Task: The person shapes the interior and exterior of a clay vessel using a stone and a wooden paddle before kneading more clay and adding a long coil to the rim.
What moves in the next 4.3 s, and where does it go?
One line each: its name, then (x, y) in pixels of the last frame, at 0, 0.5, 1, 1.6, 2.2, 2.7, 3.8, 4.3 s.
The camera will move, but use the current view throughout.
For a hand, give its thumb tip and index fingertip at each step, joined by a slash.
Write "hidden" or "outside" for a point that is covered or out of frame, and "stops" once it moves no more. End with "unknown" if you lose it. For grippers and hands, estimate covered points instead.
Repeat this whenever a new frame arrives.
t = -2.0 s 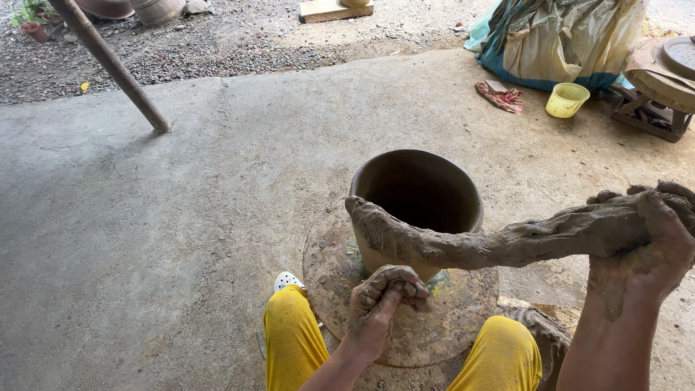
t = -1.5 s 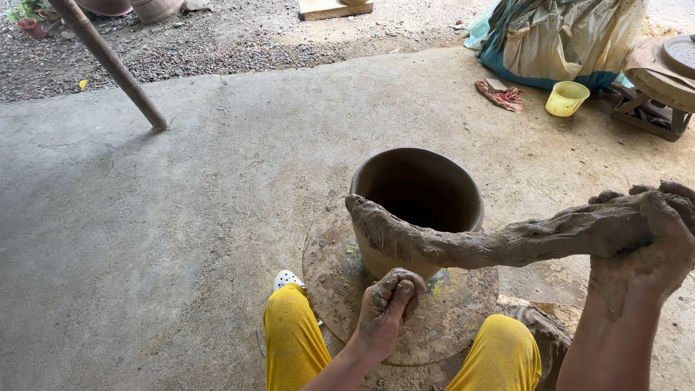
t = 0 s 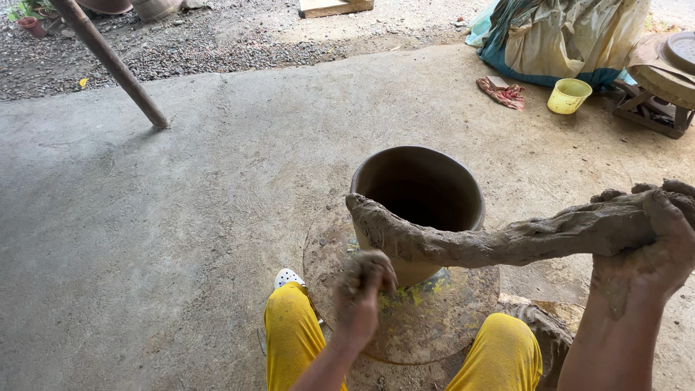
long clay coil: (521, 242) (521, 243) (519, 241) (515, 231) (505, 214) (492, 213) (473, 227) (472, 227)
left hand: (380, 262)/(390, 266) (334, 205)/(359, 175) (381, 219)/(371, 169) (402, 271)/(437, 221) (428, 271)/(434, 222) (450, 263)/(459, 192) (363, 188)/(329, 170) (428, 215)/(405, 146)
right hand: (653, 203)/(660, 192) (641, 212)/(658, 200) (645, 201)/(666, 186) (633, 176)/(648, 164) (619, 154)/(629, 144) (600, 142)/(603, 134) (593, 150)/(598, 148) (583, 170)/(585, 163)

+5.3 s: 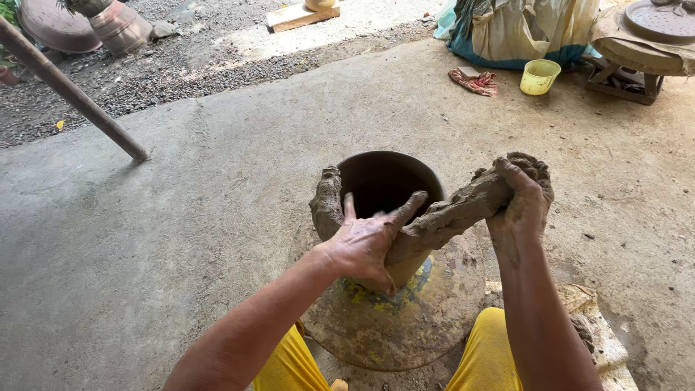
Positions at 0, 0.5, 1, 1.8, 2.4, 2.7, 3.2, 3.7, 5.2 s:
long clay coil: (424, 230) (428, 230) (435, 224) (401, 238) (402, 249) (401, 245) (368, 238) (356, 235) (349, 234)
left hand: (393, 281)/(419, 190) (410, 276)/(426, 184) (425, 270)/(429, 182) (445, 248)/(434, 200) (325, 195)/(325, 217) (334, 184)/(304, 182) (394, 264)/(421, 184) (386, 270)/(418, 195) (420, 261)/(429, 184)
right hand: (507, 170)/(502, 163) (509, 167)/(506, 162) (502, 157)/(501, 154) (495, 150)/(497, 146) (499, 163)/(506, 168) (516, 172)/(511, 178) (482, 218)/(482, 194) (470, 225)/(470, 201) (473, 201)/(469, 180)

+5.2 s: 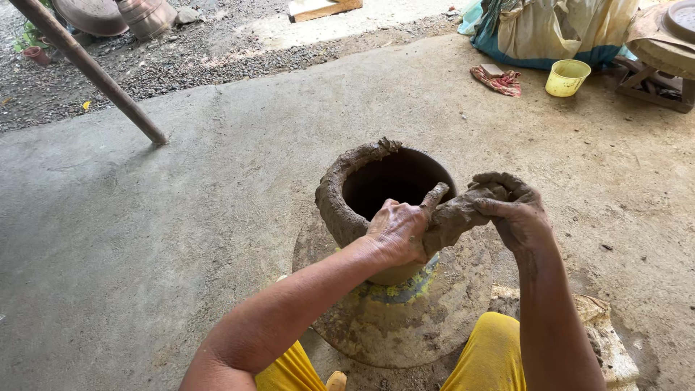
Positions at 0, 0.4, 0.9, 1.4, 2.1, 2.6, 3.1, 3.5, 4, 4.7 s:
long clay coil: (353, 227) (351, 228) (346, 224) (339, 215) (333, 208) (329, 202) (330, 200) (328, 192) (329, 184) (335, 182)
left hand: (423, 259)/(437, 181) (436, 262)/(439, 190) (448, 263)/(423, 226) (418, 268)/(434, 182) (409, 277)/(433, 185) (408, 252)/(425, 206) (423, 268)/(439, 190) (414, 275)/(424, 219) (408, 269)/(432, 204) (411, 262)/(425, 219)
right hand: (482, 201)/(479, 179) (497, 191)/(487, 167) (443, 265)/(475, 250) (486, 230)/(493, 198) (477, 222)/(481, 190) (447, 263)/(477, 255) (446, 268)/(478, 269) (444, 280)/(476, 276) (460, 279)/(496, 268) (456, 281)/(492, 271)

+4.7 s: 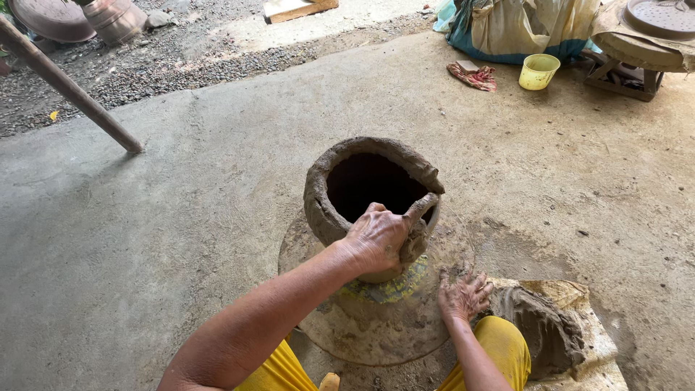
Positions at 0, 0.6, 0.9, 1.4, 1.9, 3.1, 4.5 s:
long clay coil: (316, 182) (315, 176) (316, 176) (316, 169) (324, 167) (310, 178) (405, 225)
left hand: (394, 259)/(407, 216) (391, 263)/(396, 232) (392, 285)/(415, 203) (405, 260)/(401, 222) (403, 242)/(404, 237) (412, 236)/(389, 215) (392, 230)/(379, 215)
right hand: (440, 276)/(474, 264) (457, 264)/(485, 255) (445, 269)/(473, 258) (439, 281)/(469, 276) (432, 282)/(471, 272) (437, 227)/(439, 217) (440, 212)/(444, 208)

